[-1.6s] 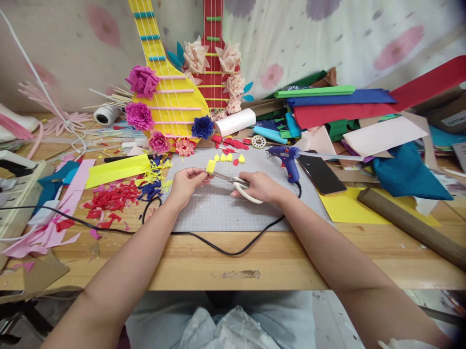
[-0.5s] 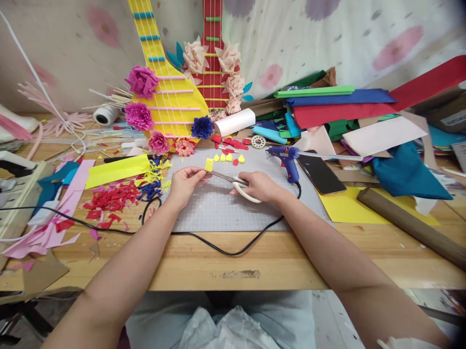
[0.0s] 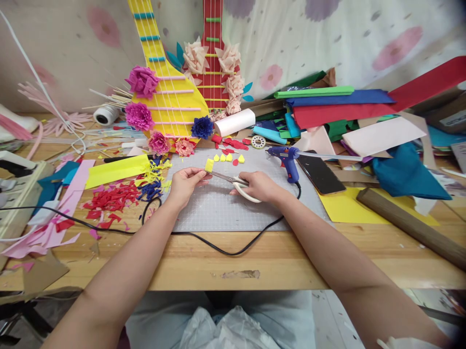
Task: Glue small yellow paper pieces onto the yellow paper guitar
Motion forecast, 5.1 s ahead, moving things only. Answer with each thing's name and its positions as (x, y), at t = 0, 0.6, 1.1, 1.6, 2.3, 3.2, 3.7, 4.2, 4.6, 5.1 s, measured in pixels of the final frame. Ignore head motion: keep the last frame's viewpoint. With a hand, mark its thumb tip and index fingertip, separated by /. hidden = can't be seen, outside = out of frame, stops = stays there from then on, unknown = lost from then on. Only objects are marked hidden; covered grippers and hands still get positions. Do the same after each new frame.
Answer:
white-handled scissors: (235, 182) (236, 182) (242, 181) (249, 180) stops
small yellow paper piece: (209, 166) (209, 166) (205, 167) (216, 172) (222, 173) (210, 172) (213, 178) stops
blue hot glue gun: (285, 157) (285, 157) (285, 157) (285, 157) (285, 157) (285, 157) (286, 155) (253, 176) (249, 179) (250, 180)
left hand: (209, 171)/(205, 172) (209, 172)/(205, 173) (207, 172)/(202, 173) (216, 177)/(213, 178) (218, 176)/(214, 169) (212, 171)/(208, 174) (216, 180)/(211, 180) stops
right hand: (230, 191)/(241, 188) (230, 193)/(243, 189) (245, 188)/(247, 179) (258, 182)/(257, 172) (226, 171)/(233, 165) (244, 182)/(250, 182) (274, 160)/(280, 164) (246, 184)/(248, 188) (243, 188)/(242, 185) (243, 188)/(241, 183)

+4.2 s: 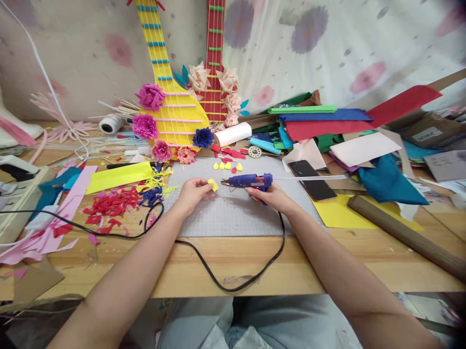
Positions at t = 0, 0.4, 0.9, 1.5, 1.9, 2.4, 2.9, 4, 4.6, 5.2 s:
small yellow paper piece: (213, 184) (214, 185) (214, 185) (216, 187) (218, 189) (219, 191) (217, 189) (218, 182) (219, 184) (222, 186)
blue hot glue gun: (251, 181) (248, 184) (249, 186) (249, 184) (249, 184) (250, 183) (250, 184) (277, 164) stops
left hand: (217, 185)/(210, 186) (218, 185)/(211, 186) (218, 185)/(211, 186) (221, 187)/(214, 188) (222, 190)/(216, 190) (223, 192)/(217, 192) (222, 189)/(215, 189) (219, 183)/(218, 181) (221, 185)/(217, 185) (227, 189)/(222, 189)
right hand: (245, 190)/(247, 194) (243, 194)/(241, 192) (242, 194)/(240, 189) (242, 193)/(239, 187) (242, 192)/(239, 189) (242, 192)/(240, 189) (243, 194)/(243, 192) (262, 188)/(272, 188) (225, 188)/(226, 188) (225, 186)/(228, 188)

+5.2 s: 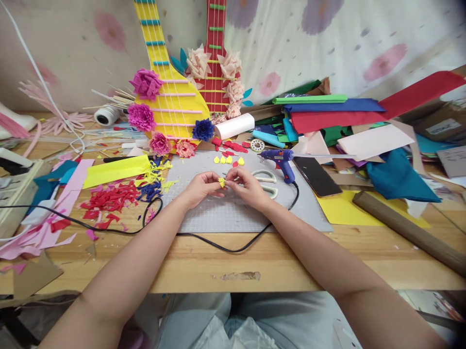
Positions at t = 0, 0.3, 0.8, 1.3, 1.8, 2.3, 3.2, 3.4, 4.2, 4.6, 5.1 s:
small yellow paper piece: (222, 181) (223, 183) (225, 184) (225, 181) (224, 181) (225, 182) (225, 179) (226, 179) (212, 171) stops
left hand: (227, 184)/(222, 184) (228, 186)/(225, 185) (230, 188)/(227, 186) (230, 185)/(225, 179) (225, 176)/(225, 180) (227, 179)/(226, 180) (228, 179)/(224, 179) (228, 177)/(225, 175) (215, 165)/(212, 168) stops
right hand: (225, 182)/(228, 183) (225, 181)/(229, 181) (226, 181)/(232, 176) (227, 177)/(235, 172) (226, 178)/(233, 175) (226, 178)/(233, 175) (225, 176)/(234, 168) (227, 176)/(237, 170) (321, 180)/(321, 171) (324, 182)/(324, 170) (326, 179)/(329, 177)

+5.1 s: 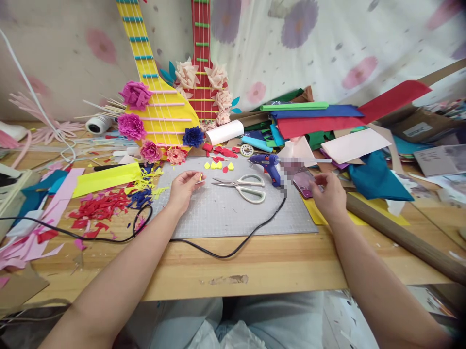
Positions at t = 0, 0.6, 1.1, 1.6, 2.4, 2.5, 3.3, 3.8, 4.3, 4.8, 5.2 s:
small yellow paper piece: (202, 177) (199, 179) (199, 179) (199, 179) (199, 179) (199, 179) (197, 179) (197, 176) (193, 174) (192, 176) (204, 180)
left hand: (203, 174)/(199, 174) (203, 175)/(195, 171) (203, 174)/(194, 171) (203, 175)/(194, 171) (203, 175)/(193, 172) (204, 175)/(193, 172) (202, 175)/(187, 173) (200, 174)/(189, 168) (198, 174)/(183, 161) (197, 175)/(183, 168) (210, 181)/(198, 171)
right hand: (311, 182)/(314, 180) (301, 181)/(298, 170) (307, 180)/(305, 169) (298, 176)/(312, 164) (317, 183)/(315, 171) (323, 188)/(320, 175) (310, 190)/(308, 175) (312, 189)/(311, 175) (311, 191)/(309, 178) (317, 184)/(319, 177) (252, 190)/(254, 191)

